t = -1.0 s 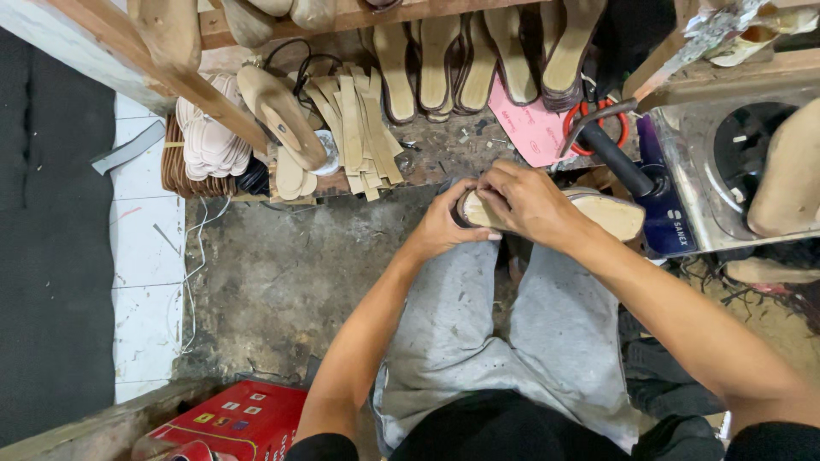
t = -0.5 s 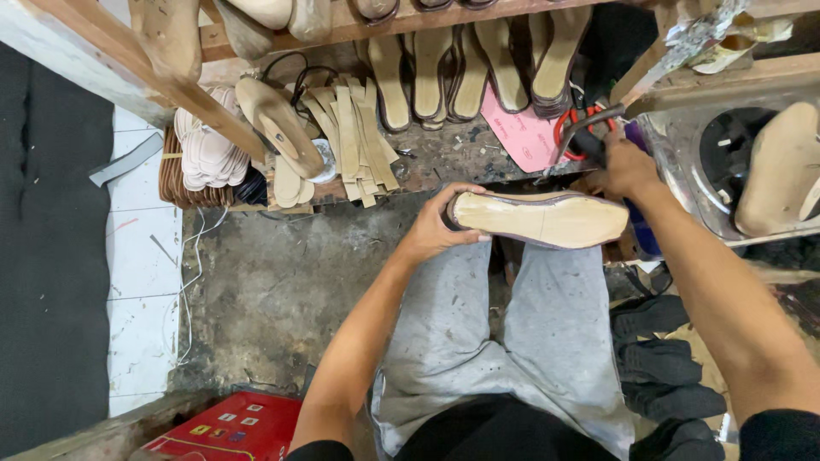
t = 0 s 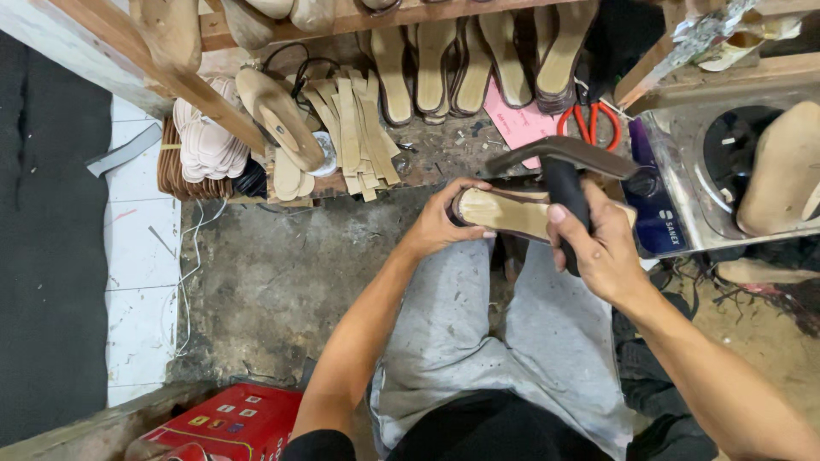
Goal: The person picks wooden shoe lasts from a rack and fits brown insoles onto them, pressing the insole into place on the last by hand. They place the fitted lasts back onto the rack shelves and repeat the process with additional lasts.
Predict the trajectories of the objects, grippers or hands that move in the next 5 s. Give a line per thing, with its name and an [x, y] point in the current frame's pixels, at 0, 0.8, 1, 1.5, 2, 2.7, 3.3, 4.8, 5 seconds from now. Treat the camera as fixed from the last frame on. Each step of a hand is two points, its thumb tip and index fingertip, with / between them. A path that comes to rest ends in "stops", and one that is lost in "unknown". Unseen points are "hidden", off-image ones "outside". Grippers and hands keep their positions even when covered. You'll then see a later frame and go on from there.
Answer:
wooden shoe last with brown insole: [541, 215] [541, 213] [543, 212] [540, 211] [579, 178] [664, 238] outside hidden hidden
black-handled hammer: [564, 186] [540, 180] [530, 183] [615, 131] [615, 148] stops
left hand: [488, 236]/[486, 189] [488, 232]/[486, 187] [488, 232]/[486, 187] [493, 224]/[536, 189] [576, 228]/[576, 149] [691, 245]/[736, 152] [496, 218]/[479, 166] [478, 213]/[467, 180] [467, 220]/[455, 189]
right hand: [548, 205]/[552, 210] [525, 205]/[532, 205] [520, 210]/[526, 203] [610, 150]/[630, 133] [630, 236]/[631, 188] [583, 311]/[686, 316] outside unknown

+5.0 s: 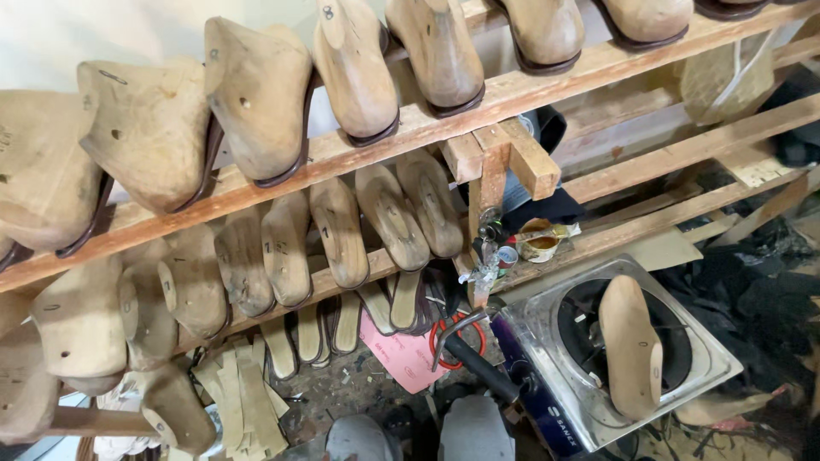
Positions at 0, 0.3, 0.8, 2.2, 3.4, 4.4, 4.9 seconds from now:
bare wooden shoe last: [82, 320] [82, 320] [82, 320] [82, 320] [83, 313] outside outside
left hand: [378, 449]/[355, 422] [369, 453]/[346, 427] outside/[358, 435] outside/[336, 435] [103, 291]/[112, 306] outside [434, 280]/[416, 265]

